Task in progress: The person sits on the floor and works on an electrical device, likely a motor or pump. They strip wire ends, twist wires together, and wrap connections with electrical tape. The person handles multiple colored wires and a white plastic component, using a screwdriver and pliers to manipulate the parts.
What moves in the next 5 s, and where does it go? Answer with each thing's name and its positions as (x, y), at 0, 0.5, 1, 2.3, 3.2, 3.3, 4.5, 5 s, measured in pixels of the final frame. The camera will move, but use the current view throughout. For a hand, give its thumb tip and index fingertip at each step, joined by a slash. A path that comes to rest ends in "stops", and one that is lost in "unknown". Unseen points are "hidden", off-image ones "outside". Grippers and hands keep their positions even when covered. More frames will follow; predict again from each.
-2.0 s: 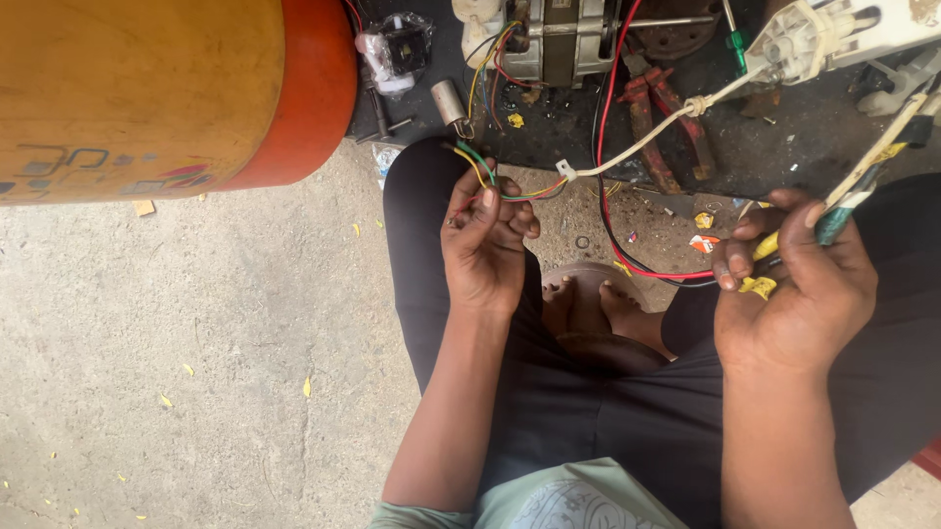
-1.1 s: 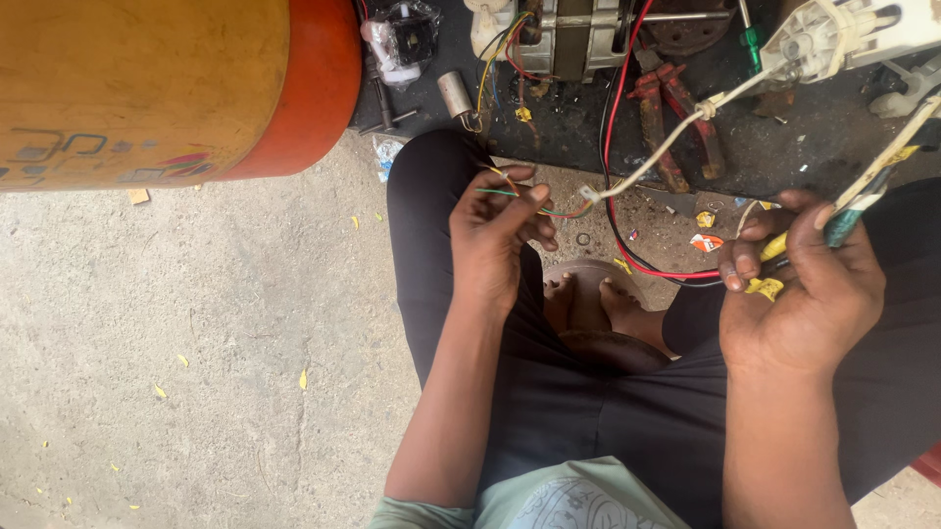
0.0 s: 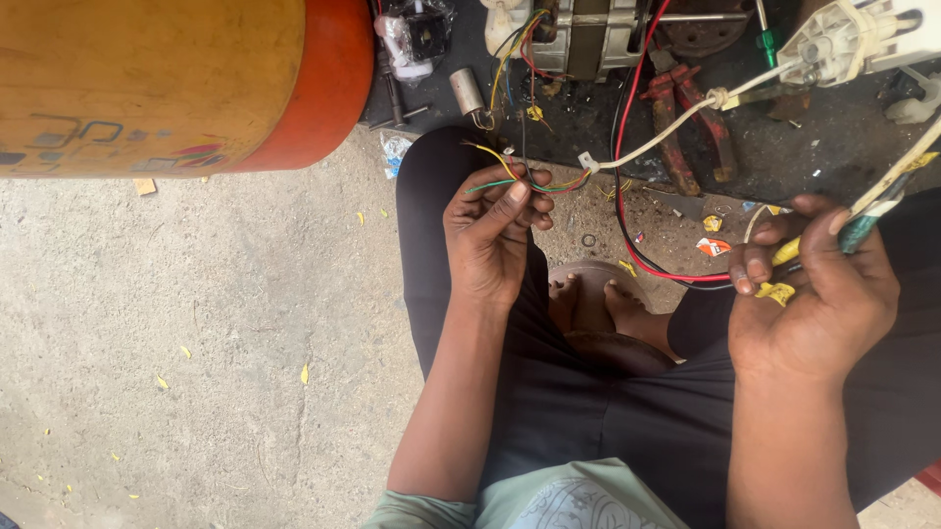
white cable with coloured wire ends: (590, 165) (580, 158) (573, 142) (578, 149) stops
yellow test probe with red lead: (844, 217) (832, 212) stops
green test probe with black lead: (857, 231) (844, 225) (842, 224) stops
left hand: (521, 186)/(517, 169) (510, 176)/(508, 168) (520, 159)/(512, 157) (522, 167)/(520, 161) (508, 162)/(519, 161) (508, 163)/(518, 160) (507, 164)/(520, 162) (472, 159)/(509, 154)
right hand: (837, 214)/(805, 221) (821, 210)/(791, 212) (820, 208)/(788, 219) (824, 209)/(792, 211) (819, 212)/(789, 216) (823, 212)/(790, 213) (820, 208)/(787, 218) (817, 209)/(785, 220)

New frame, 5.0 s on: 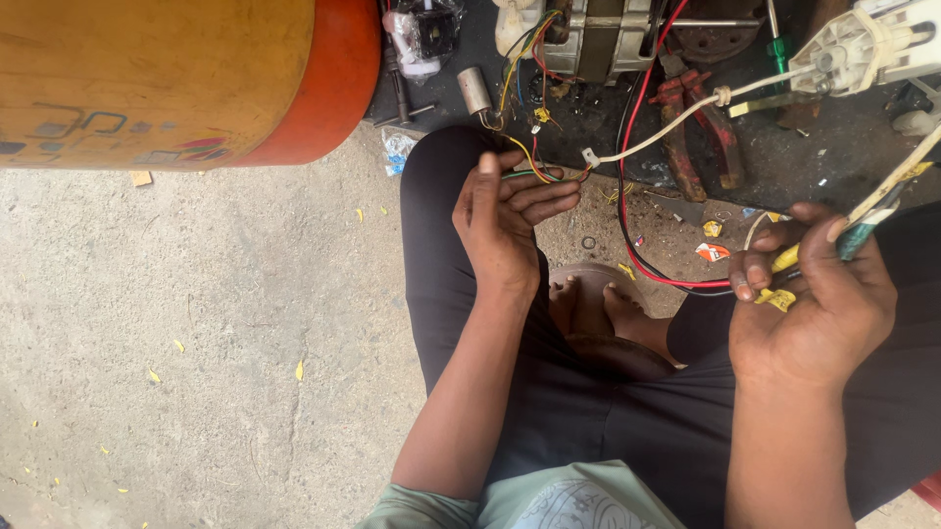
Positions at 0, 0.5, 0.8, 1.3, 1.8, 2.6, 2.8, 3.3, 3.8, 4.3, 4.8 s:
white cable with coloured wire ends: (591, 159) (591, 157) (593, 164) (587, 120) (597, 131) (596, 123) (592, 121) (592, 123) (592, 124) (593, 124) (597, 138)
left hand: (485, 161)/(522, 156) (455, 167)/(511, 151) (580, 181)/(557, 179) (552, 120)/(555, 120) (578, 129)/(582, 138) (583, 162)/(567, 138) (577, 164)/(560, 141) (572, 167)/(556, 150) (572, 167)/(555, 151) (572, 166)/(560, 148) (560, 167)/(569, 167)

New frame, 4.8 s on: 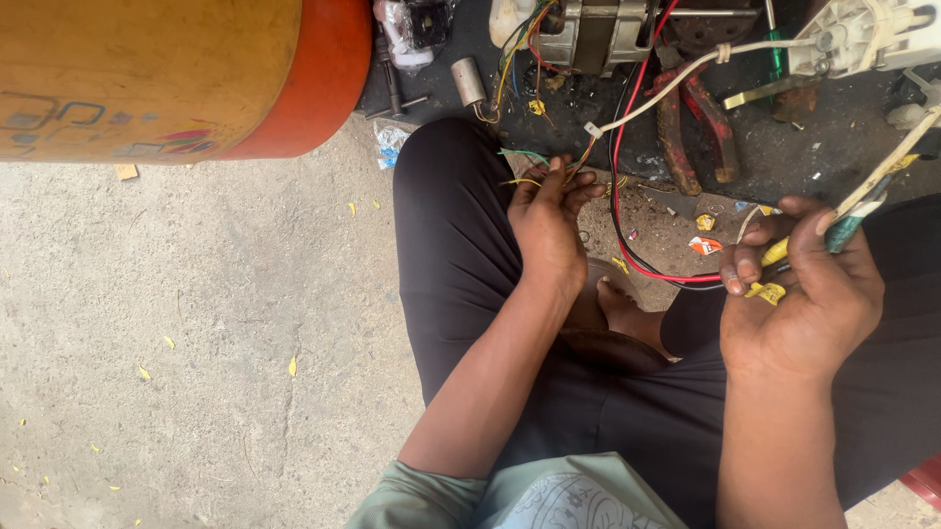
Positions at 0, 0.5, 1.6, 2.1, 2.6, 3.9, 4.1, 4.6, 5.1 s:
yellow motor lead wire: (512, 47) (512, 47) (512, 47) (512, 47) (512, 47) (495, 11) outside outside outside
left hand: (556, 160)/(565, 160) (568, 161)/(582, 155) (472, 136)/(514, 151) (378, 131)/(391, 129) (459, 77)/(454, 34) (454, 48)/(450, 35) (474, 17)/outside (488, 58)/outside (479, 27)/outside

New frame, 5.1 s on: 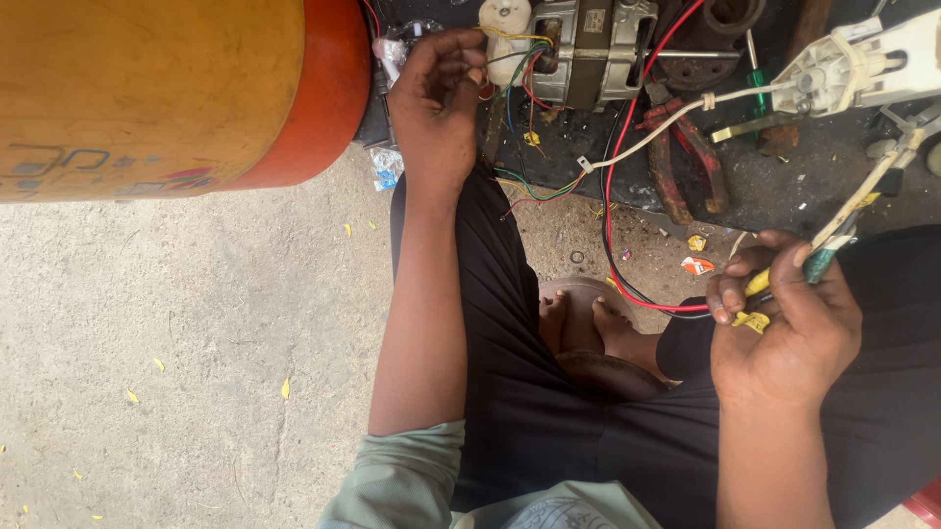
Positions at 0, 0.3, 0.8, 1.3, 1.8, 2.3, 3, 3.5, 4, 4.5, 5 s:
silver cylindrical capacitor: hidden hidden hidden hidden hidden hidden hidden (480, 116) (482, 123) (454, 126) hidden
yellow motor lead wire: (510, 35) (502, 33) (500, 33) (504, 35) (509, 37) (500, 35) (509, 46) (510, 68) (500, 68) (494, 52) (504, 60)
left hand: (477, 74)/(477, 37) (473, 84)/(484, 49) (489, 87)/(491, 53) (506, 89)/(494, 53) (505, 94)/(498, 62) (511, 88)/(510, 81) (486, 74)/(477, 62) (468, 92)/(457, 62) (471, 115)/(479, 98) (450, 71)/(450, 75) (465, 74)/(458, 78)

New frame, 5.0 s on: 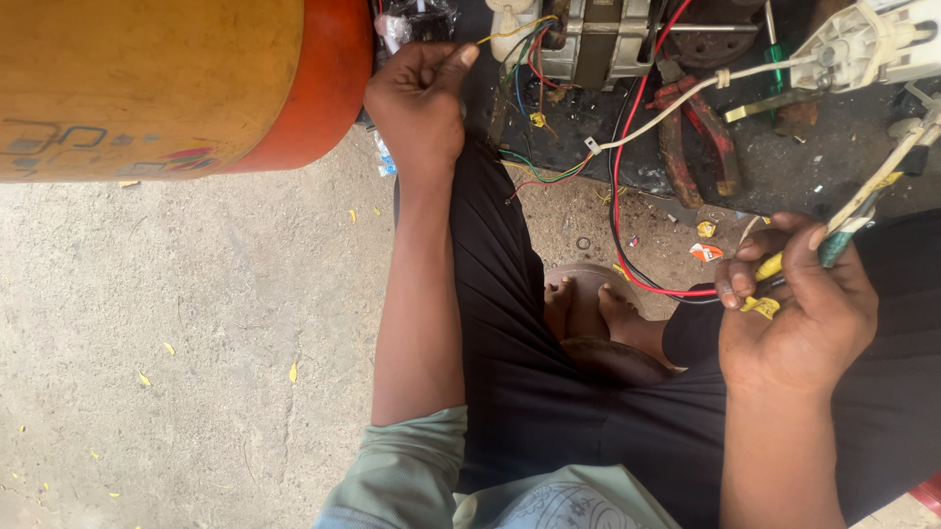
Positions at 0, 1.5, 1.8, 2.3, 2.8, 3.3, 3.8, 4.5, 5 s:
yellow test probe with red lead: (823, 232) hidden (826, 230) (820, 228) (822, 229) (818, 229) (813, 229) (804, 235) (620, 271)
green test probe with black lead: (835, 245) hidden (837, 245) (830, 243) (832, 244) (830, 242) (823, 242) (819, 249) (641, 288)
silver cylindrical capacitor: hidden hidden (459, 114) (483, 127) (481, 117) (488, 122) (418, 56) (455, 97) (455, 97)
yellow motor lead wire: (509, 32) (500, 57) (500, 57) (502, 47) (501, 35) (493, 19) (490, 40) stops
left hand: (468, 48)/(461, 52) (459, 82)/(452, 92) (459, 86)/(456, 84) (460, 96)/(478, 59) (470, 86)/(481, 44) (467, 102)/(484, 41) (412, 54)/(392, 13) (426, 89)/(410, 62) (611, 314)/(614, 279)

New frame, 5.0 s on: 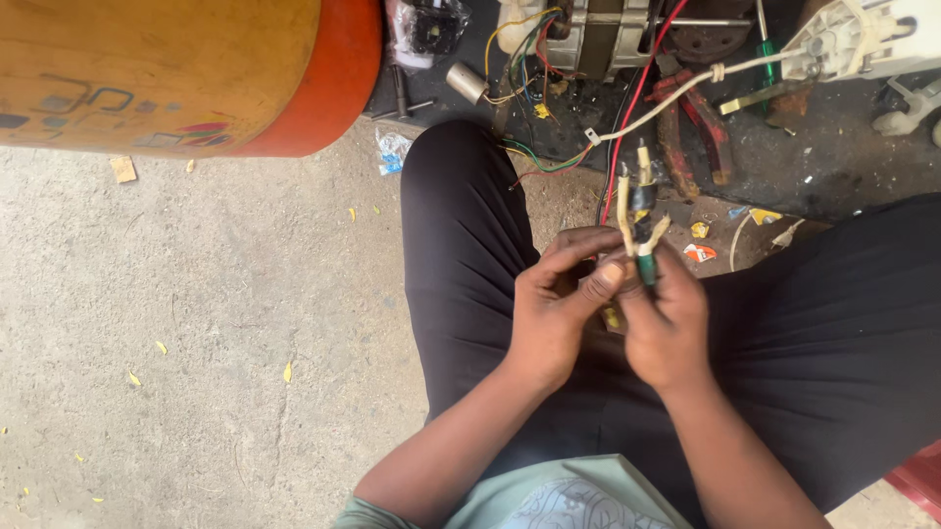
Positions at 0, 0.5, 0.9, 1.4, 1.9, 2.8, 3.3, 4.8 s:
yellow test probe with red lead: (626, 235) (559, 243) (466, 165) (477, 169) (481, 163) (483, 161) (484, 160) (475, 156)
green test probe with black lead: (645, 253) (606, 251) (731, 152) (611, 149) (602, 146) (644, 130) (636, 126) (622, 146)
left hand: (619, 271)/(621, 240) (551, 247)/(563, 237) (468, 183)/(464, 171) (478, 182)/(476, 160) (482, 180)/(479, 155) (482, 180)/(479, 155) (483, 179)/(479, 154) (475, 177)/(468, 154)
right hand: (620, 264)/(614, 255) (589, 264)/(586, 240) (741, 169)/(727, 138) (623, 153)/(626, 149) (611, 147)/(613, 140) (652, 130)/(650, 134) (644, 124)/(642, 128) (631, 146)/(634, 143)

